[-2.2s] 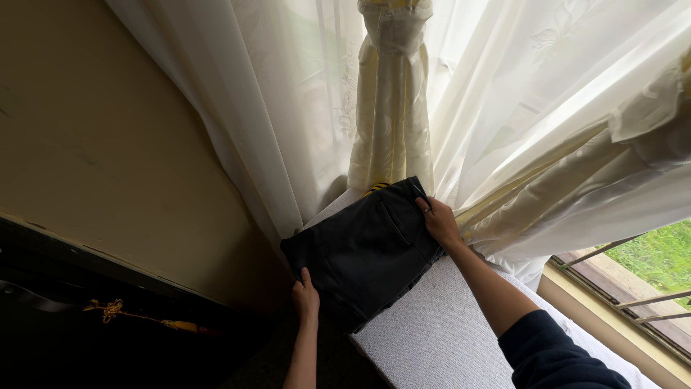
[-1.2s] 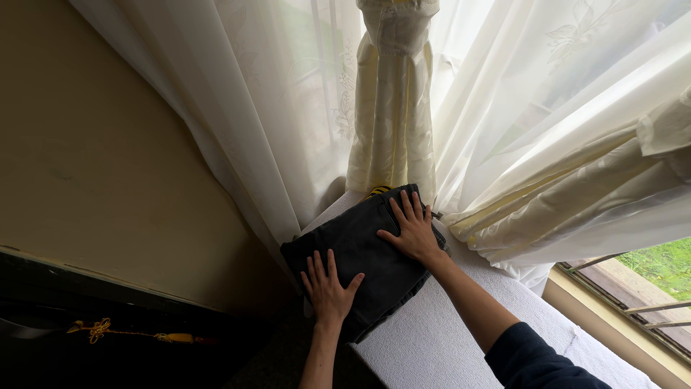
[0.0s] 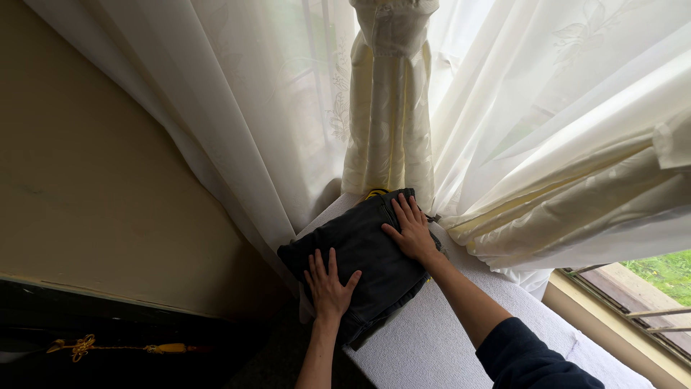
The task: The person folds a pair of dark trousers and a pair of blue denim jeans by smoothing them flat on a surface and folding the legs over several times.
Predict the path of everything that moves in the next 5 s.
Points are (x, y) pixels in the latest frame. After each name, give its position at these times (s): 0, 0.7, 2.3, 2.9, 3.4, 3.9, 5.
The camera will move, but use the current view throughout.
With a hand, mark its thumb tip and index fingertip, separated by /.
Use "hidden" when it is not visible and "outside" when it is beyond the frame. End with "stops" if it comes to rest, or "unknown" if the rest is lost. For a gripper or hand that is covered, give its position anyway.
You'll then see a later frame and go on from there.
left hand: (360, 272)/(331, 248) (358, 280)/(338, 260) outside unknown
right hand: (383, 225)/(391, 198) (402, 258)/(408, 230) (525, 327)/(519, 330) (550, 348)/(545, 352) outside/(606, 388) outside outside

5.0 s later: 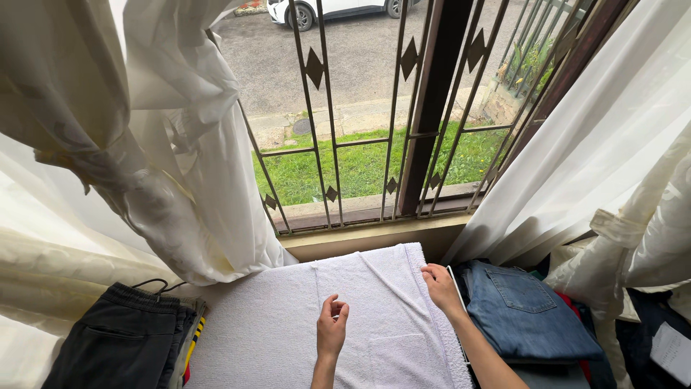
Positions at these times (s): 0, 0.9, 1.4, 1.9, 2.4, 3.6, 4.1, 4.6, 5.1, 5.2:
blue denim jeans: (524, 311) (524, 311) (524, 311) (524, 311) (524, 311) (539, 297) (533, 300) (528, 292) (543, 256) (542, 245)
left hand: (346, 306)/(339, 296) (322, 307)/(316, 295) (322, 311)/(316, 298) (336, 308)/(334, 299) (345, 308)/(344, 301) (336, 298)/(336, 295) (334, 299)/(336, 297) stops
right hand: (425, 272)/(420, 270) (428, 288)/(421, 283) (435, 300)/(428, 294) (466, 310)/(461, 303) (488, 342)/(495, 344) (504, 333)/(505, 349) (497, 336)/(499, 356) (514, 312)/(511, 318) (537, 252)/(537, 262) (543, 241)/(543, 253)

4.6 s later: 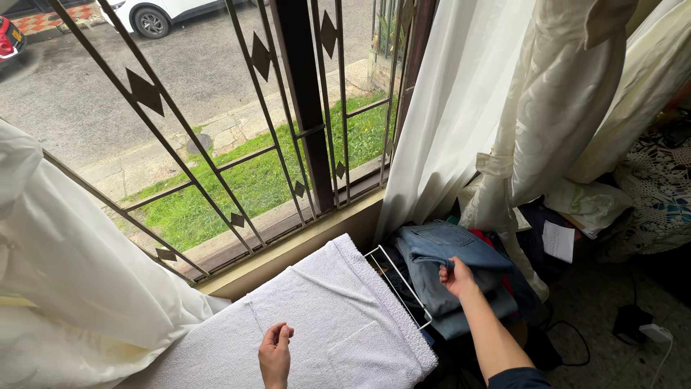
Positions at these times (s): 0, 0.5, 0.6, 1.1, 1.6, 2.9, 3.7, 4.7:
blue denim jeans: (448, 253) (447, 220) (442, 210) (437, 223) (390, 235) (330, 301) (287, 307) (282, 297)
left hand: (285, 327)/(287, 324) (287, 324)/(289, 320) (288, 325)/(290, 321) (307, 320)/(297, 305) (347, 300)/(320, 265) (322, 289)/(313, 292) (299, 284)/(287, 282) (335, 312)/(323, 312)
right hand: (447, 259)/(447, 265) (448, 203)/(451, 212) (449, 193)/(452, 203) (438, 173)/(442, 194) (385, 188)/(394, 208) (346, 234)/(331, 234) (346, 314)/(332, 295) (328, 310)/(320, 302)

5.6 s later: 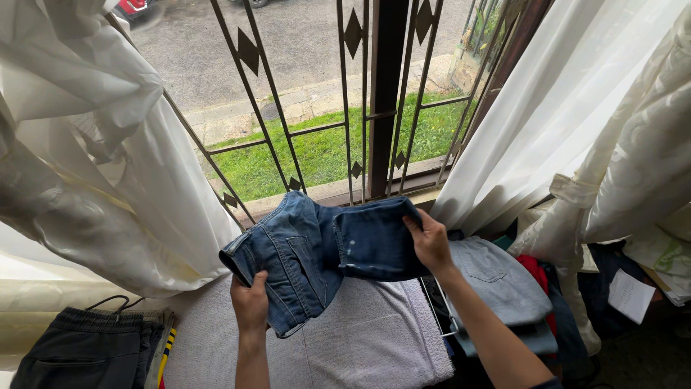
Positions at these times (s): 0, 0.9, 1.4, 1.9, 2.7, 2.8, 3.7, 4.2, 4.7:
blue denim jeans: (322, 251) (330, 273) (332, 279) (333, 278) (330, 283) (331, 283) (343, 278) (342, 280) (341, 275)
left hand: (263, 271)/(257, 262) (210, 290)/(210, 295) (212, 302)/(195, 307) (226, 319)/(197, 320) (227, 325)/(206, 319) (228, 324)/(206, 319) (224, 329)/(198, 336) (224, 335)/(201, 341) (296, 308)/(287, 292)
right hand: (405, 220)/(402, 217) (463, 198)/(465, 204) (459, 209)/(463, 222) (455, 225)/(464, 210) (408, 282)/(404, 259) (412, 273)/(409, 259) (497, 252)/(508, 245) (419, 264)/(418, 259) (384, 277)/(381, 271)

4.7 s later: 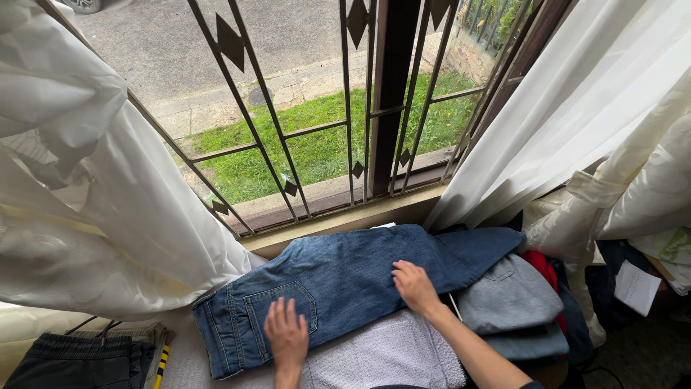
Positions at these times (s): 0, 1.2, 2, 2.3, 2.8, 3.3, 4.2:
left hand: (303, 316)/(292, 299) (291, 356)/(294, 316) (284, 352)/(294, 316) (311, 327)/(300, 315) (345, 313)/(337, 292) (345, 313)/(327, 289) (327, 311)/(303, 293)
right hand: (394, 279)/(391, 272) (447, 286)/(416, 266) (457, 279)/(441, 261) (448, 267)/(434, 254) (371, 301)/(356, 291) (368, 299)/(370, 270) (390, 275)/(408, 249)

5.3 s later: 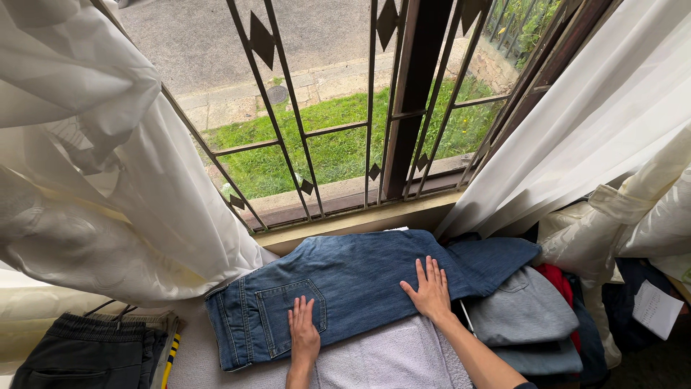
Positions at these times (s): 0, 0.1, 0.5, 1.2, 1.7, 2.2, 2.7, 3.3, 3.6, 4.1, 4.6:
left hand: (304, 324)/(312, 297) (316, 314)/(307, 293) (267, 296)/(301, 261) (345, 298)/(346, 282) (347, 293)/(347, 278) (354, 285)/(344, 267) (352, 280)/(335, 256) (348, 276)/(324, 250) (332, 272)/(309, 251) (337, 276)/(322, 254) (356, 297)/(346, 274)

